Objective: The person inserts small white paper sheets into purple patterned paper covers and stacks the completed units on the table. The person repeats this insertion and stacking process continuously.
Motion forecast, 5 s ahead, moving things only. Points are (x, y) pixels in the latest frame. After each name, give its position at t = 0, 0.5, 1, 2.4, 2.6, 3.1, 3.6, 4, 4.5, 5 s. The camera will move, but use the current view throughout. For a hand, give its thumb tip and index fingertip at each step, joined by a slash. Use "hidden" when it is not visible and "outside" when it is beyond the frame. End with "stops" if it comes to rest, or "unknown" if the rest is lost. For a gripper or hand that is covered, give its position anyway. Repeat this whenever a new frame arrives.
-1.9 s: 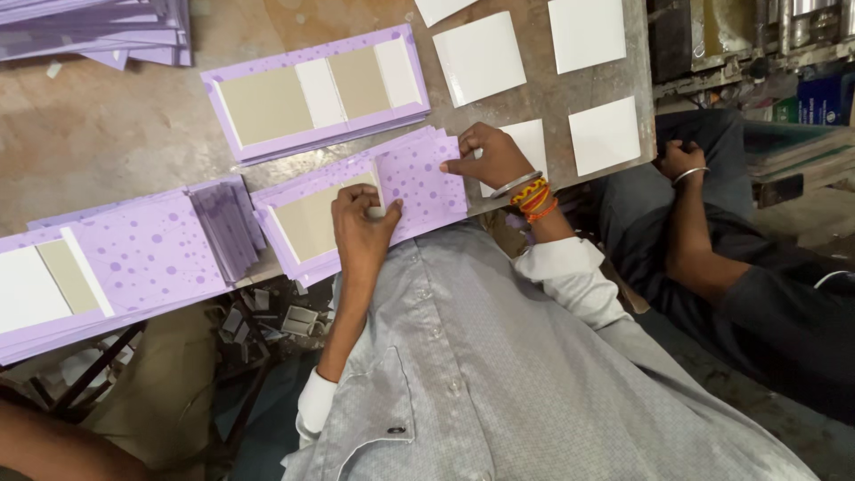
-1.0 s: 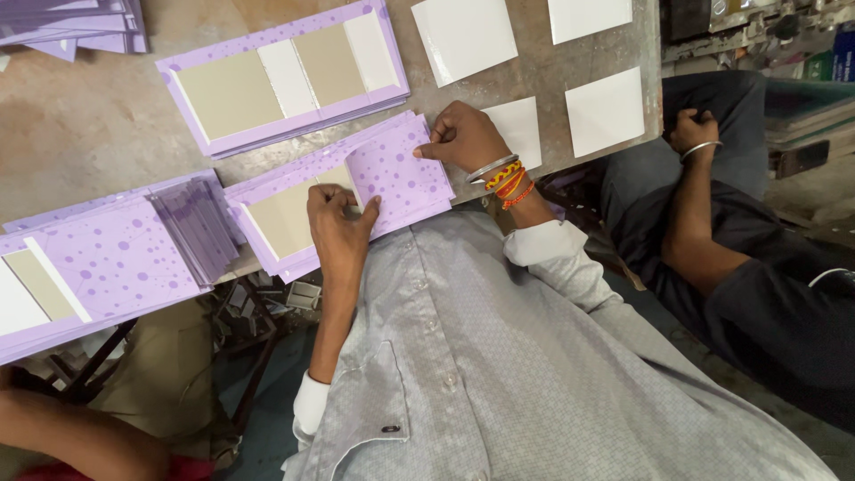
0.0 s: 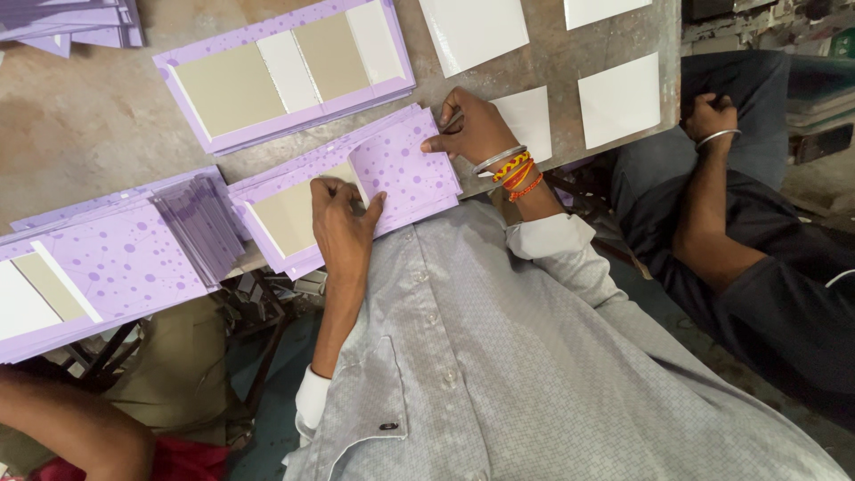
glossy white paper sheet: (525, 120) (525, 120) (525, 120) (504, 115) (499, 117) (510, 118) (499, 126) (500, 125) (508, 108) (508, 108)
left hand: (383, 199)/(359, 201) (384, 199)/(359, 201) (388, 200)/(335, 181) (342, 200)/(312, 191) (376, 183)/(372, 167) (493, 107)/(486, 109) (482, 103)/(483, 107) (465, 104)/(493, 97) (349, 168)/(330, 128) (382, 173)/(340, 129)
right hand: (423, 146)/(448, 124) (422, 144)/(448, 119) (428, 147)/(445, 114) (481, 165)/(475, 131) (482, 172)/(478, 132) (488, 171)/(493, 143) (524, 172)/(525, 144) (554, 158)/(559, 128) (461, 163)/(485, 121) (455, 170)/(478, 123)

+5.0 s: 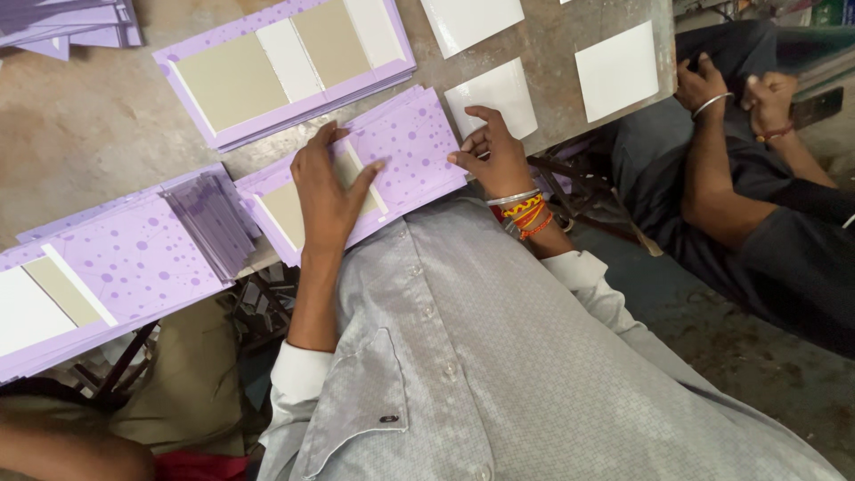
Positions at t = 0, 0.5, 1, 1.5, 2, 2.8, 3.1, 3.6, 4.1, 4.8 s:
purple cover with cardboard panels: (286, 61) (286, 61) (286, 61) (286, 61) (300, 48) (290, 51) (289, 54) (304, 54) (309, 41) (384, 173)
left hand: (376, 166)/(330, 125) (380, 171)/(341, 124) (375, 170)/(338, 123) (329, 167)/(318, 119) (269, 112)/(191, 80) (249, 118)/(180, 86) (252, 124)/(179, 102) (275, 125)/(216, 108) (260, 116)/(167, 103) (320, 239)/(261, 210)
right hand: (450, 159)/(470, 110) (452, 161)/(465, 112) (452, 160)/(465, 112) (466, 122)/(477, 78) (399, 40)/outside (395, 30)/outside (398, 35)/outside (385, 35)/outside (430, 34)/outside (476, 154)/(498, 102)

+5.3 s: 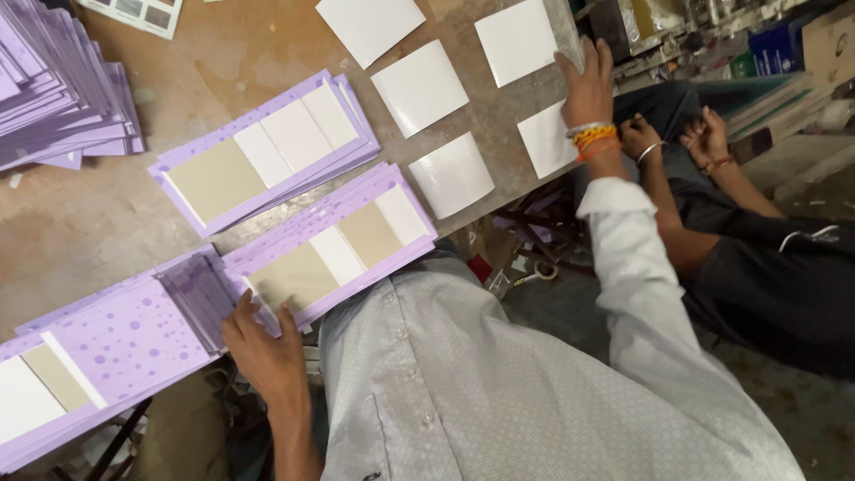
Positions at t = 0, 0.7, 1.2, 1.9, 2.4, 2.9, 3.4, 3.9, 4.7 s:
purple cover with cardboard panels: (337, 253) (227, 338) stops
purple dotted sheet with white back: (517, 41) (505, 103) (348, 257) (342, 266) stops
left hand: (285, 310)/(248, 294) (380, 270)/(343, 237) (332, 282)/(323, 271) (321, 297)/(304, 300) (320, 297)/(303, 302) (320, 298)/(301, 304) (319, 297)/(300, 304) (324, 299)/(281, 296) (325, 297)/(254, 281)
right hand: (582, 96)/(557, 54) (543, 96)/(553, 81) (370, 246)/(382, 228) (357, 252)/(374, 238) (356, 252)/(375, 220) (357, 252)/(375, 214) (358, 252)/(375, 212) (354, 224)/(373, 197) (384, 272)/(390, 223)

